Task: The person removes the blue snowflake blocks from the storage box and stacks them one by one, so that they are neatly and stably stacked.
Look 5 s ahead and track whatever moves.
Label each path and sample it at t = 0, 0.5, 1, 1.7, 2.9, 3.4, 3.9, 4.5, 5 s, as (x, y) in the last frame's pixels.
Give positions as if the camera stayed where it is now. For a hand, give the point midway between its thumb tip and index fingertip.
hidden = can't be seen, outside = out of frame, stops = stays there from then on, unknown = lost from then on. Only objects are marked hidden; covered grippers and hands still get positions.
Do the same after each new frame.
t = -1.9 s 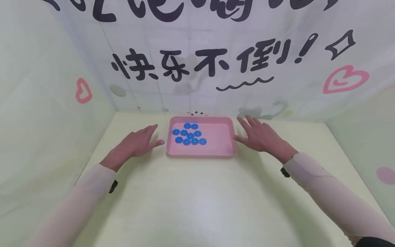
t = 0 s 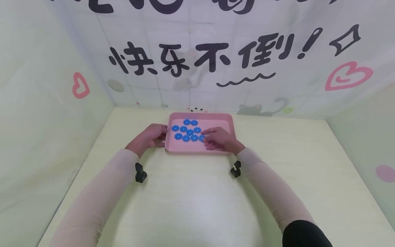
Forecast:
blue snowflake block: (202, 139) (202, 139) (203, 138) (204, 137) (240, 125) (246, 132) stops
right hand: (203, 136) (202, 139) (204, 139) (205, 135) (243, 123) (250, 130) (249, 131) (249, 129) (242, 117)

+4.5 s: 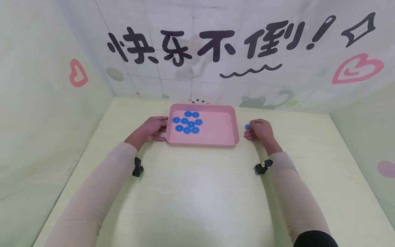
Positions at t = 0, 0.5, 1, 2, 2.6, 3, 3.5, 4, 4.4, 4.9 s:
blue snowflake block: (199, 122) (199, 122) (199, 122) (199, 122) (200, 124) (200, 123) (204, 122) (215, 114) (227, 112) (243, 115)
right hand: (252, 123) (245, 111) (226, 108) (199, 121) (199, 125) (200, 126) (204, 120) (217, 110) (229, 109) (245, 113)

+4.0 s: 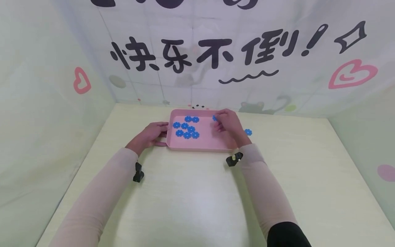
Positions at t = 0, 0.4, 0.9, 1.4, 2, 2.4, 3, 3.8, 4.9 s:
blue snowflake block: (215, 118) (226, 116) (241, 119) (247, 128) stops
right hand: (217, 114) (228, 113) (244, 117) (251, 125) (250, 129) (250, 129) (251, 128) (244, 110) (206, 119)

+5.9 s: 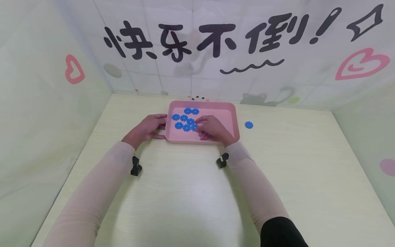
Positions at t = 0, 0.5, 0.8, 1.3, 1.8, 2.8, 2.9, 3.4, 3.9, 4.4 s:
blue snowflake block: (194, 128) (198, 126) (200, 121) (204, 116) (217, 113) (246, 115) (247, 116) (248, 121) stops
right hand: (195, 127) (198, 127) (199, 124) (203, 117) (216, 110) (248, 111) (250, 113) (251, 118) stops

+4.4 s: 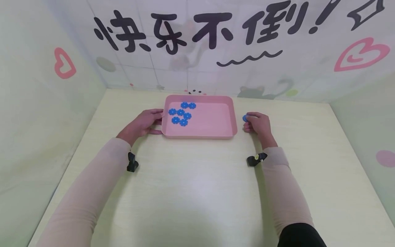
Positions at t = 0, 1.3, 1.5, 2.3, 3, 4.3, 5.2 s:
blue snowflake block: (193, 106) (193, 106) (193, 106) (193, 106) (193, 106) (196, 110) (211, 105)
right hand: (249, 115) (239, 92) (228, 90) (198, 101) (191, 105) (195, 111) (212, 102)

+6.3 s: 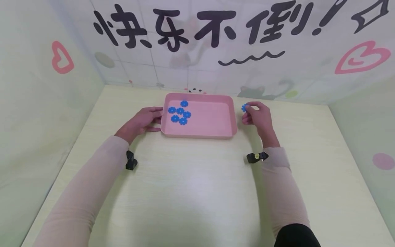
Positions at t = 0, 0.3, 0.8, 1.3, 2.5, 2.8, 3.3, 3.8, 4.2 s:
blue snowflake block: (244, 108) (247, 113) (246, 117) stops
right hand: (247, 106) (251, 111) (250, 114) (249, 115) (252, 107) (245, 96) (222, 91) (203, 96) (191, 100)

